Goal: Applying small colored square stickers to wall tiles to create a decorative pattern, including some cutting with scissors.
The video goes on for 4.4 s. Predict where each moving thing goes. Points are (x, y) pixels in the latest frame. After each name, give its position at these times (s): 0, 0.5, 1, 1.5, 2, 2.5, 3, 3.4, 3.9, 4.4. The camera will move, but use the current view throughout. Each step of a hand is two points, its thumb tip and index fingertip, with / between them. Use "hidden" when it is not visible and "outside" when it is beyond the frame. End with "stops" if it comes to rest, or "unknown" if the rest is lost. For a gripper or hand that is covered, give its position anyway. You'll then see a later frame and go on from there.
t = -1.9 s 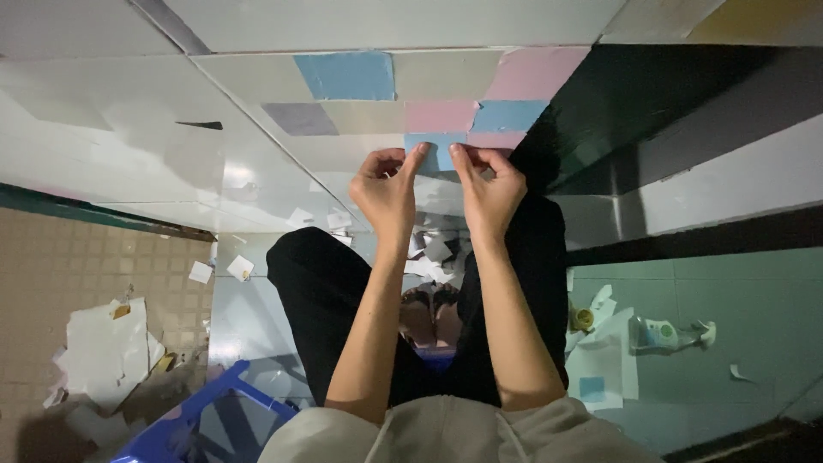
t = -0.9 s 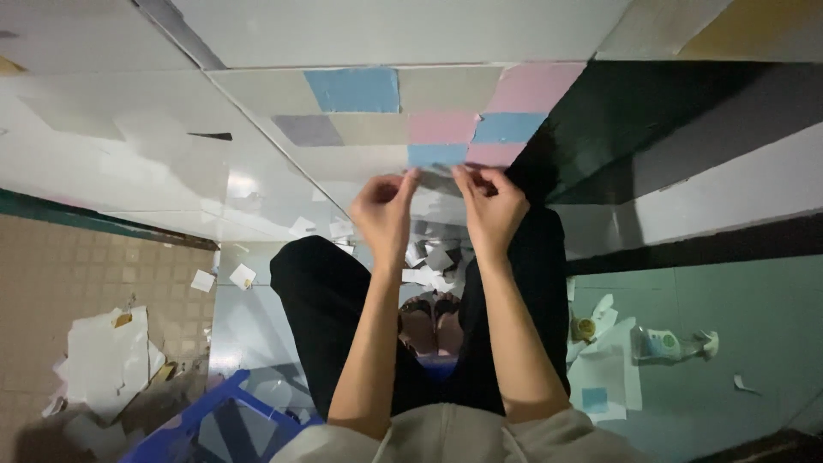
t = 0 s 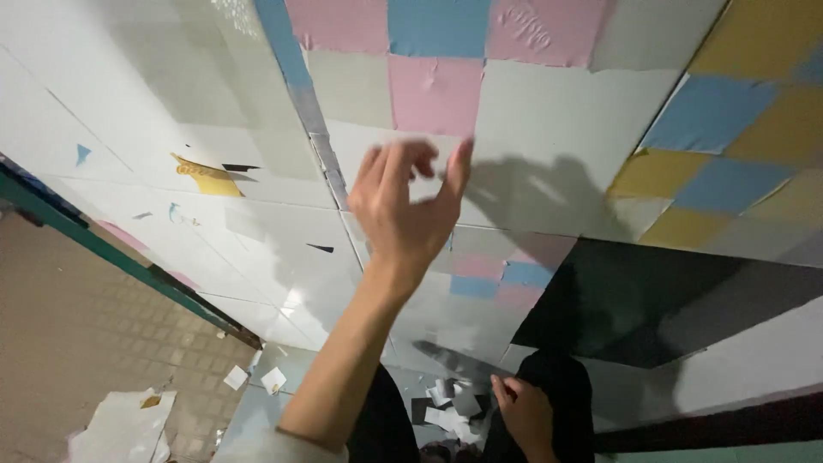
left hand: (463, 143)/(438, 154) (456, 139)/(408, 139) (463, 148)/(428, 137) (461, 146)/(429, 137) (469, 148)/(432, 148) (474, 142)/(444, 142) (476, 145)/(444, 144) (468, 143)/(444, 142) (475, 143)/(447, 145) (451, 140)/(432, 148)
right hand: (496, 381)/(500, 399) (491, 383)/(505, 405) (491, 384)/(505, 407) (492, 386)/(505, 409) (493, 389)/(508, 412) (492, 391)/(507, 418) (491, 390)/(507, 413) (489, 390)/(504, 412) stops

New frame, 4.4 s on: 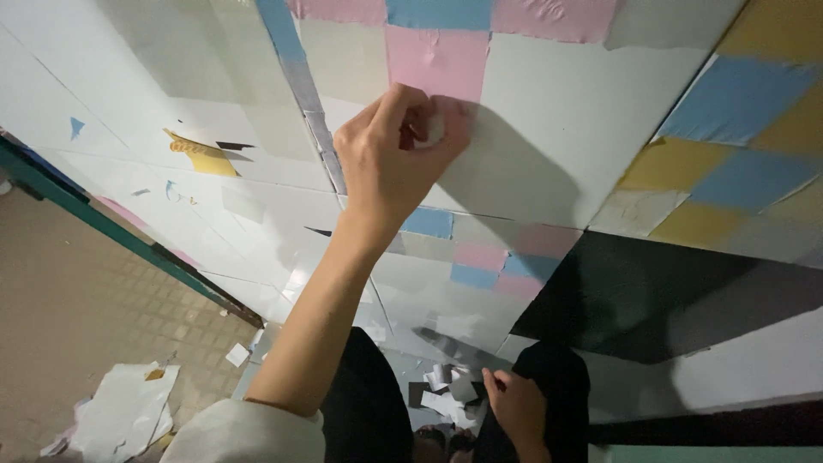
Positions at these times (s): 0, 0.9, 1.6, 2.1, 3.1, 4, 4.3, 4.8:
pink square sticker: (437, 64) (437, 64) (437, 64) (420, 68) (413, 68) (393, 91) (382, 108) (367, 161)
left hand: (448, 106)/(426, 114) (461, 120)/(465, 113) (444, 120)/(456, 115) (455, 111)/(448, 108) (428, 130)/(434, 127) (405, 148)/(410, 156) (402, 167)/(402, 166) (381, 213)/(386, 194)
right hand: (486, 374)/(497, 393) (483, 374)/(495, 394) (485, 372)/(498, 390) (485, 375)/(498, 393) (486, 375)/(496, 391) (487, 378)/(499, 393) (490, 378)/(501, 396) (502, 378)/(516, 396)

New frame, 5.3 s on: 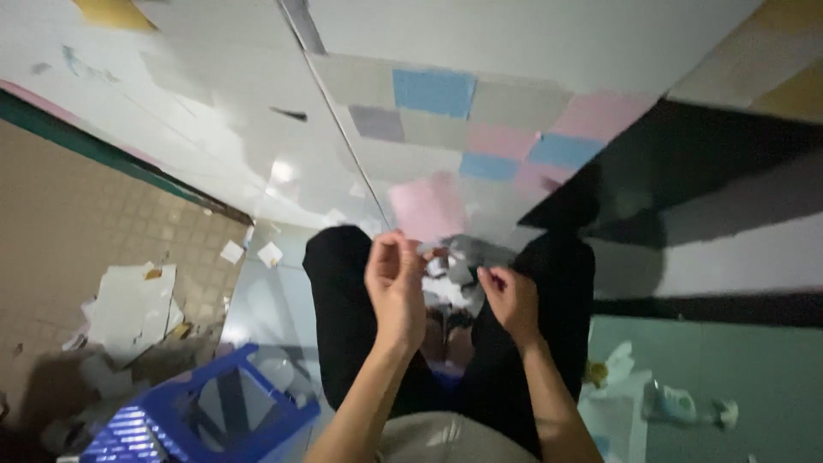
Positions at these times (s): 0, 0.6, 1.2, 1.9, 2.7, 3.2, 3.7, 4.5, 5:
pink square sticker: (427, 207) (460, 293) (459, 290) (457, 294) (461, 287) stops
left hand: (405, 239)/(409, 247) (444, 296)/(451, 296) (454, 298)/(460, 298) (457, 302)/(462, 300) (455, 301)/(458, 298) (459, 304)/(462, 301) (459, 303)/(463, 300) (443, 294)/(449, 296) (448, 296)/(453, 297)
right hand: (478, 272)/(490, 290) (464, 315)/(470, 302) (468, 305)/(471, 302) (471, 309)/(472, 306) (470, 311)/(472, 305) (469, 310)/(475, 304) (473, 308)/(478, 305) (491, 288)/(494, 289) (479, 295)/(487, 278)

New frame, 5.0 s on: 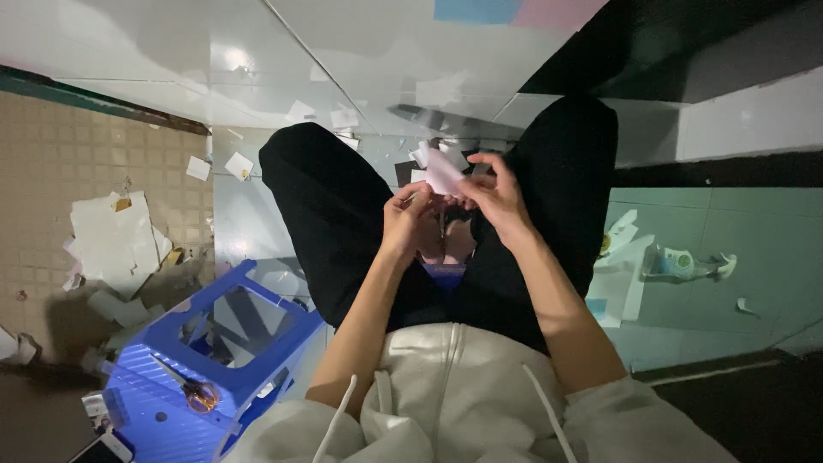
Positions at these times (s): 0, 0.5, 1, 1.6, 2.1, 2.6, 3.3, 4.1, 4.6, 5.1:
left hand: (424, 188)/(430, 187) (411, 184)/(428, 181) (442, 197)/(444, 199) (435, 192)/(435, 192) (442, 194)/(442, 194) (446, 198)/(446, 200) (446, 195)/(447, 197) (434, 192)/(436, 192) (436, 191)/(437, 196) (464, 223)/(453, 205)
right hand: (460, 182)/(468, 162) (463, 180)/(469, 166) (459, 182)/(462, 169) (449, 188)/(452, 178) (446, 194)/(449, 189) (447, 191)/(452, 190) (451, 188)/(452, 188) (477, 164)/(471, 167) (479, 183)/(462, 168) (457, 183)/(463, 184)

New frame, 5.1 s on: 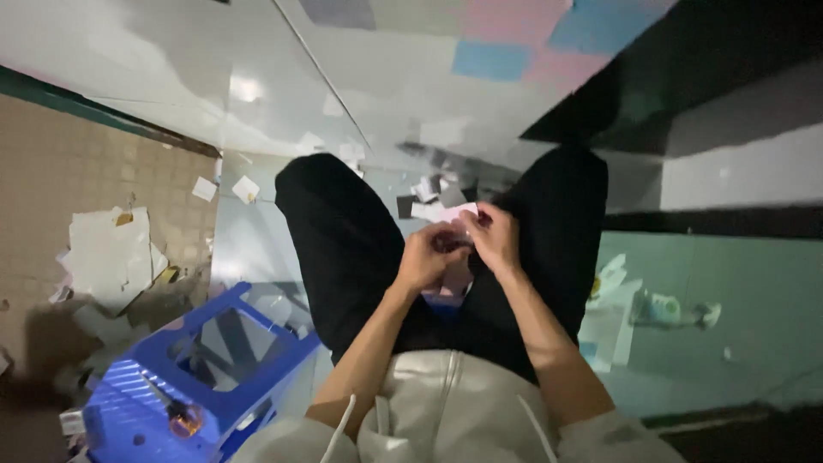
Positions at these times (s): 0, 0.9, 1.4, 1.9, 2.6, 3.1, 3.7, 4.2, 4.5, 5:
pink square sticker: (459, 215) (364, 70) (362, 55) (356, 52) (351, 44) (370, 28) (376, 37) stops
left hand: (469, 254)/(459, 236) (375, 52)/(362, 49) (375, 27)/(363, 32) (373, 25)/(359, 33) (382, 25)/(345, 39) (376, 38)/(354, 49) (440, 57)/(426, 55) outside unknown
right hand: (463, 215)/(469, 217) (429, 60)/(436, 63) (425, 40)/(438, 49) (421, 34)/(433, 45) (423, 38)/(442, 60) (420, 56)/(444, 76) (404, 263)/(410, 249) (407, 250)/(404, 247) (402, 243)/(399, 240) (396, 241)/(398, 237)

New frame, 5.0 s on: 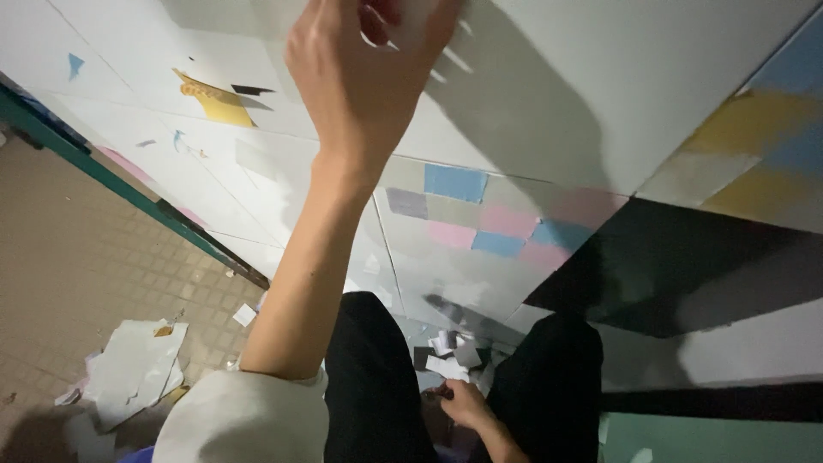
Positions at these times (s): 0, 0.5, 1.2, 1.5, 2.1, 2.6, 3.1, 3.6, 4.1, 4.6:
pale beige square sticker: (409, 23) (415, 5) (390, 28) (426, 176) (463, 324) (428, 255) (428, 247) (424, 246) (428, 241) (419, 247)
left hand: outside/(397, 2) outside (407, 5)/outside (428, 155)/(425, 177) (450, 351)/(454, 304) (411, 248)/(406, 241) (409, 237)/(404, 238) (409, 233)/(401, 236) (416, 242)/(403, 249) (453, 268)/(442, 271)
right hand: (439, 399)/(441, 396) (441, 403)/(440, 401) (453, 405)/(449, 402) (459, 407)/(460, 405) (485, 341)/(479, 341) (446, 258)/(452, 257) (448, 249)/(454, 249) (443, 246)/(450, 249) (445, 254)/(451, 268) (469, 426)/(475, 420)

